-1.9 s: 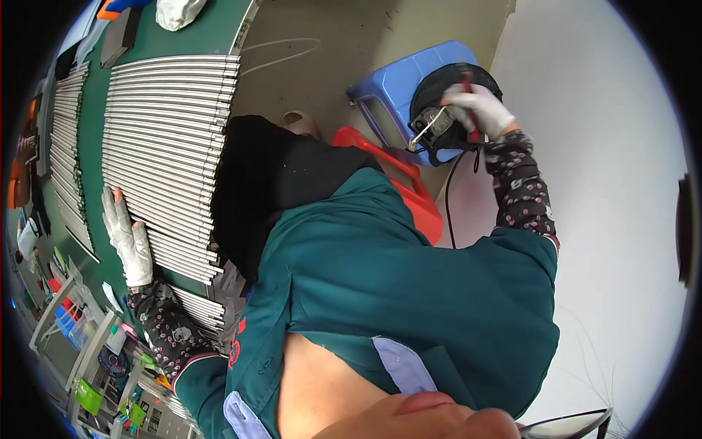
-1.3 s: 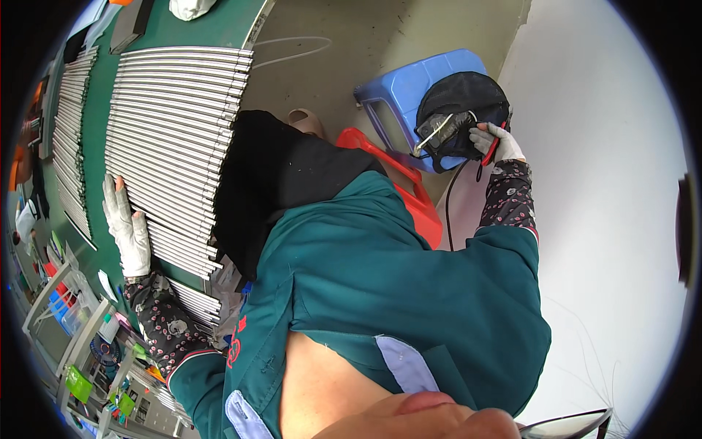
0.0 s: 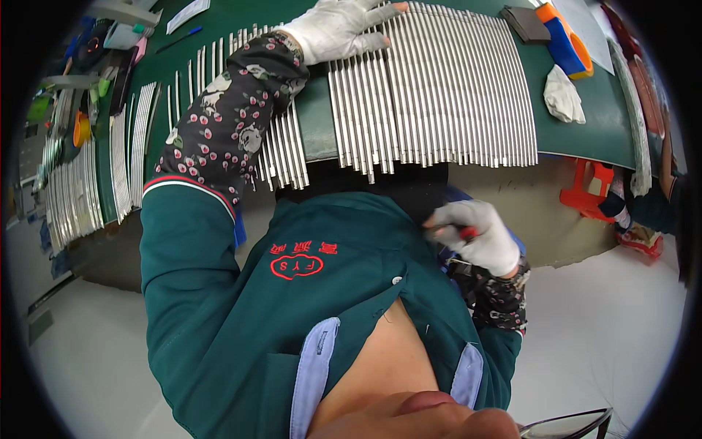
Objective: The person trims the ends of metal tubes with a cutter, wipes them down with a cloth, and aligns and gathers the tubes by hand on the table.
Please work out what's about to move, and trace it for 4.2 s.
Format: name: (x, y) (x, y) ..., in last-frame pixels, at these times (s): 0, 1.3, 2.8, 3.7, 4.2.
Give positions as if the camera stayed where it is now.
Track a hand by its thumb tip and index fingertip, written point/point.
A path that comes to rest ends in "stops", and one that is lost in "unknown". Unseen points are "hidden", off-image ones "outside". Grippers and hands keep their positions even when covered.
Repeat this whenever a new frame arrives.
red-handled cutter: (467, 234) (402, 213) (376, 217) (389, 211) (381, 164)
bunch of silver metal tubes: (362, 88) (369, 89) (311, 102) (304, 98) (300, 100)
left hand: (379, 42)/(397, 3) (377, 45)/(394, 9) (332, 54)/(341, 11) (309, 54)/(317, 7) (291, 139)/(323, 84)
right hand: (436, 235)/(429, 224) (399, 205)/(372, 181) (366, 214)/(333, 194) (376, 216)/(348, 197) (396, 169)/(396, 149)

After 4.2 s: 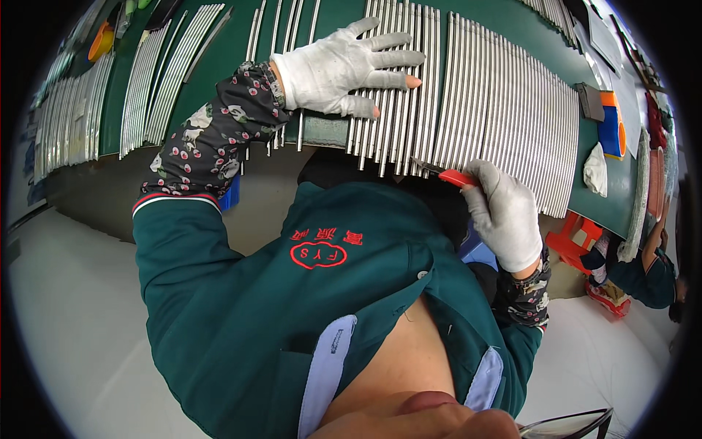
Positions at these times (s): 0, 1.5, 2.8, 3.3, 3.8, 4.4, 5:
red-handled cutter: (453, 178) (451, 177) (449, 184) (445, 191) (451, 187) (447, 192) (450, 182)
left hand: (375, 122)/(421, 82) (380, 121)/(421, 83) (384, 129)/(424, 82) (390, 127)/(430, 84) (394, 127)/(429, 83) (395, 129)/(429, 83) (385, 140)/(426, 97)
right hand: (465, 186)/(472, 170) (462, 186)/(469, 173) (461, 193)/(469, 183) (459, 195)/(467, 187) (461, 194)/(468, 186) (459, 198)/(465, 189) (461, 192)/(470, 185)

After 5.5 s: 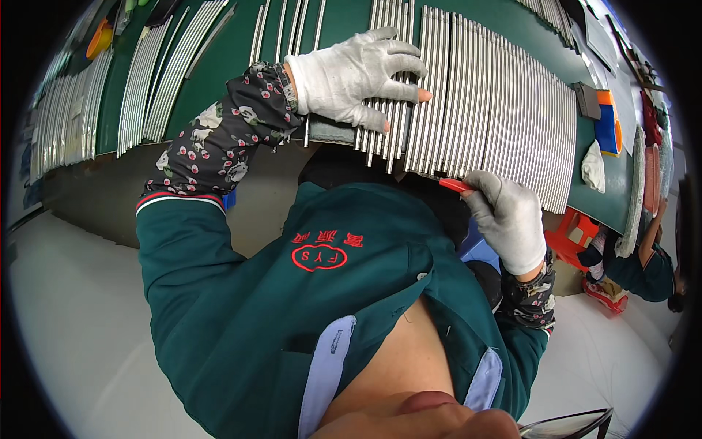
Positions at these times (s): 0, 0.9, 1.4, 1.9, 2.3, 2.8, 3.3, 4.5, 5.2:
left hand: (388, 138)/(425, 93) (388, 139)/(426, 94) (389, 139)/(424, 94) (387, 140)/(425, 94) (388, 140)/(425, 93) (394, 143)/(424, 97) (391, 143)/(426, 100) (393, 142)/(440, 107) (383, 140)/(431, 98)
right hand: (463, 190)/(474, 183) (465, 188)/(473, 181) (466, 188)/(473, 180) (463, 189)/(471, 183) (463, 188)/(475, 184) (466, 190)/(484, 193) (471, 186)/(485, 189) (467, 194)/(483, 195) (465, 191)/(472, 182)

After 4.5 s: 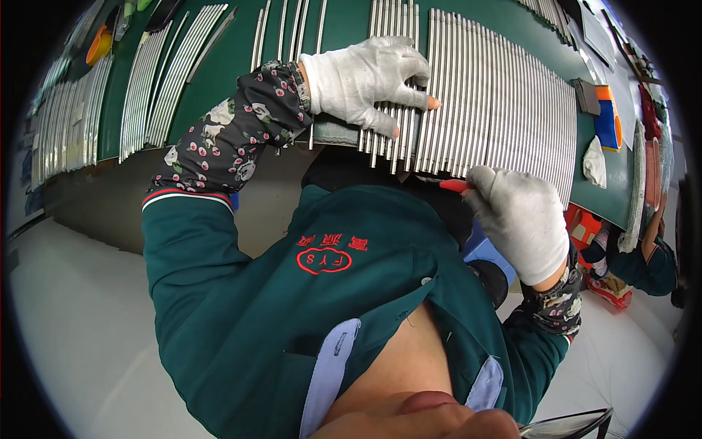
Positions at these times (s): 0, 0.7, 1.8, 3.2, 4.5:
red-handled cutter: (452, 185) (460, 182) (382, 208) (424, 165) (417, 157)
left hand: (396, 143)/(442, 107) (386, 141)/(432, 99) (425, 47)/(433, 9) (388, 68)/(400, 17) (386, 66)/(398, 15)
right hand: (471, 193)/(487, 194) (469, 190)/(476, 181) (389, 219)/(372, 181) (443, 177)/(438, 158) (439, 169)/(437, 156)

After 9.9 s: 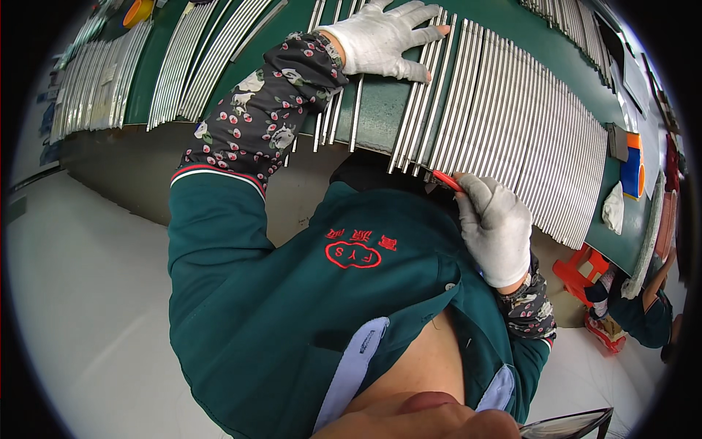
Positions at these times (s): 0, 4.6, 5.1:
red-handled cutter: (443, 178) (455, 161) (419, 220)
right hand: (461, 194)/(462, 179) (472, 175)/(474, 157) (437, 212)/(428, 161)

